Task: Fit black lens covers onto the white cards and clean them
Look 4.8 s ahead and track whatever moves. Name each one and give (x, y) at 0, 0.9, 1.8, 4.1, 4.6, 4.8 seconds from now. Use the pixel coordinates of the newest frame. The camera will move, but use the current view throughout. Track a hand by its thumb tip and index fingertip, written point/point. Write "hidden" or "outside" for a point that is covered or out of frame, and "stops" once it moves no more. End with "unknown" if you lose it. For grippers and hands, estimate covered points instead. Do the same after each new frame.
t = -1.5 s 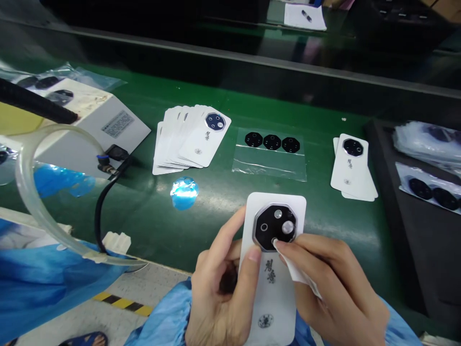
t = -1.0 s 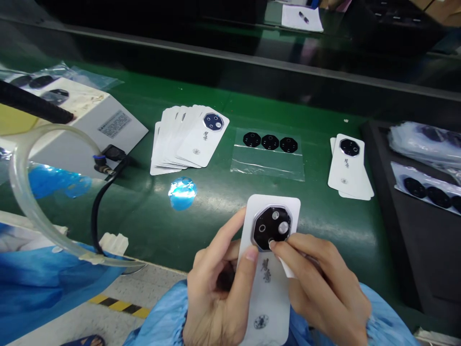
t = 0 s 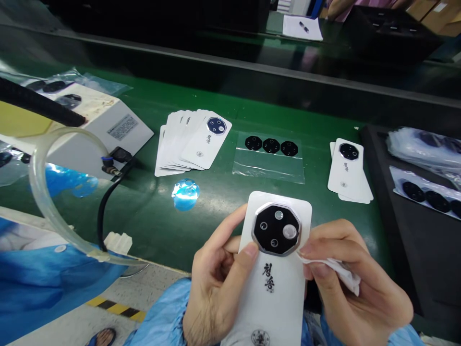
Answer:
white phone back card: (269, 275) (271, 273) (274, 281) (288, 274) (286, 276) (280, 274)
white cleaning cloth: (337, 270) hidden (354, 279) hidden (303, 284) (322, 277)
left hand: (262, 238)/(251, 205) (254, 251)/(238, 215) (265, 241)/(254, 206) (269, 273)/(280, 223) (269, 272)/(273, 226) (265, 250)/(265, 211)

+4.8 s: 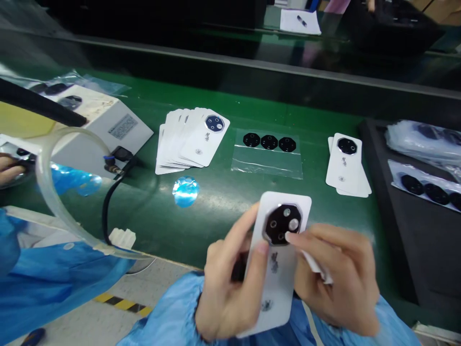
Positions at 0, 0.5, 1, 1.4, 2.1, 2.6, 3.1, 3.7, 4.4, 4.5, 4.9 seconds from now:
white phone back card: (276, 263) (261, 227) (266, 228) stops
white cleaning cloth: (315, 264) (337, 205) (301, 150) (297, 146) (296, 146) (307, 159) (295, 194) hidden hidden hidden hidden
black octagonal lens cover: (251, 139) (251, 139) (251, 139) (257, 139) (249, 140) (240, 140) (252, 159) (265, 196) stops
left hand: (261, 241)/(261, 203) (254, 213)/(250, 188) (255, 137)/(248, 129) (256, 137)/(250, 130) (271, 141)/(264, 133) (235, 138)/(242, 124) (250, 164)/(257, 147) (265, 213)/(270, 183) (267, 212)/(274, 186) stops
right hand: (301, 248)/(284, 241) (317, 196)/(312, 196) (290, 143)/(289, 144) (284, 142)/(283, 141) (286, 141)/(285, 141) (296, 152)/(293, 153) (284, 190)/(278, 191) (292, 240)/(279, 235) (289, 237)/(275, 233) stops

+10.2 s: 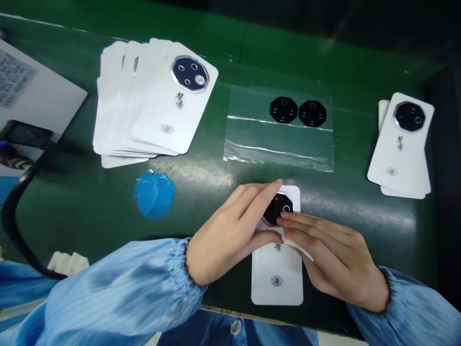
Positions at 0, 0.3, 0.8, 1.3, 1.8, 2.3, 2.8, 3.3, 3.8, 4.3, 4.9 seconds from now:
white phone back card: (277, 245) (276, 244) (278, 241) (272, 239) (274, 248) (273, 248) (273, 249) (385, 200) (396, 148) (416, 153) (416, 153)
white cleaning cloth: (297, 247) (276, 243) (337, 211) (329, 244) (328, 243) (330, 248) (331, 248) outside outside outside (351, 230)
black octagonal lens cover: (278, 210) (276, 207) (275, 208) (271, 209) (270, 210) (271, 212) (270, 212) (402, 149) (424, 121) stops
white phone back card: (176, 100) (176, 100) (176, 100) (176, 100) (176, 100) (176, 100) (176, 100) (176, 100) (176, 100) (176, 100) (171, 92)
blue protective film: (189, 73) (189, 73) (189, 73) (189, 73) (189, 73) (189, 73) (189, 73) (189, 73) (189, 73) (189, 73) (191, 63)
left hand: (282, 233)/(282, 184) (271, 228)/(272, 183) (273, 232)/(277, 182) (275, 221)/(271, 180) (268, 202)/(269, 186) (264, 197)/(272, 187) (261, 195)/(272, 184) (379, 187)/(372, 145) (405, 141)/(401, 117) (409, 178)/(408, 155) (164, 77)/(143, 53)
right hand: (294, 241)/(281, 234) (279, 239)/(266, 232) (322, 209)/(314, 206) (315, 239)/(305, 243) (320, 241)/(310, 242) (320, 244)/(311, 248) (320, 244)/(310, 246) outside outside outside/(448, 298) (328, 240)/(316, 207)

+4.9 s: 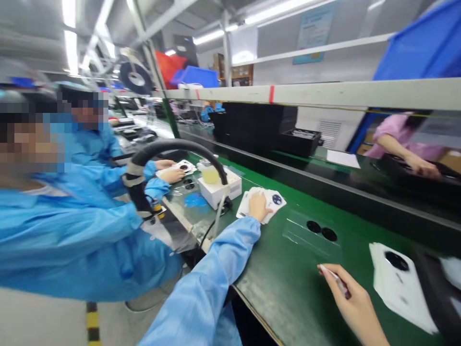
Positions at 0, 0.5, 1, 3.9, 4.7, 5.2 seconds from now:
white cleaning cloth: (339, 282) (330, 289) (322, 296) hidden hidden (309, 298)
white phone back card: (269, 205) (292, 243) (301, 291) (299, 286) stops
blue protective film: (277, 199) (293, 226) (302, 259) (308, 263) (300, 273) (248, 233)
left hand: (273, 202)/(269, 196) (289, 243)/(284, 217) (301, 264)/(300, 254) (307, 260)/(307, 253) (300, 281)/(301, 274) (249, 230)/(247, 225)

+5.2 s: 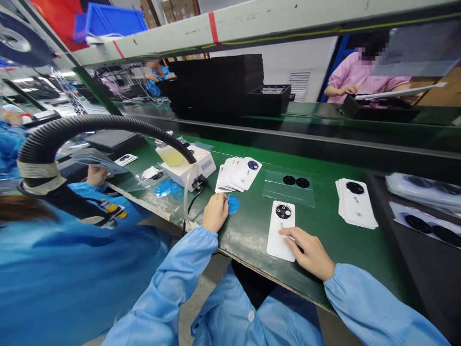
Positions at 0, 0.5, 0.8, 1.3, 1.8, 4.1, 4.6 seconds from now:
white cleaning cloth: (290, 238) (304, 227) (302, 215) (306, 213) (317, 211) hidden (311, 213)
white phone back card: (282, 230) (282, 230) (282, 230) (282, 229) (271, 236) (131, 237) (155, 280)
left hand: (231, 200)/(228, 196) (263, 217)/(263, 203) (283, 233)/(284, 200) (283, 233)/(285, 197) (273, 226)/(272, 213) (111, 227)/(118, 225) (140, 257)/(144, 252)
right hand: (289, 238)/(281, 235) (295, 222)/(288, 224) (295, 210)/(290, 210) (297, 208)/(293, 208) (313, 201)/(308, 203) unknown

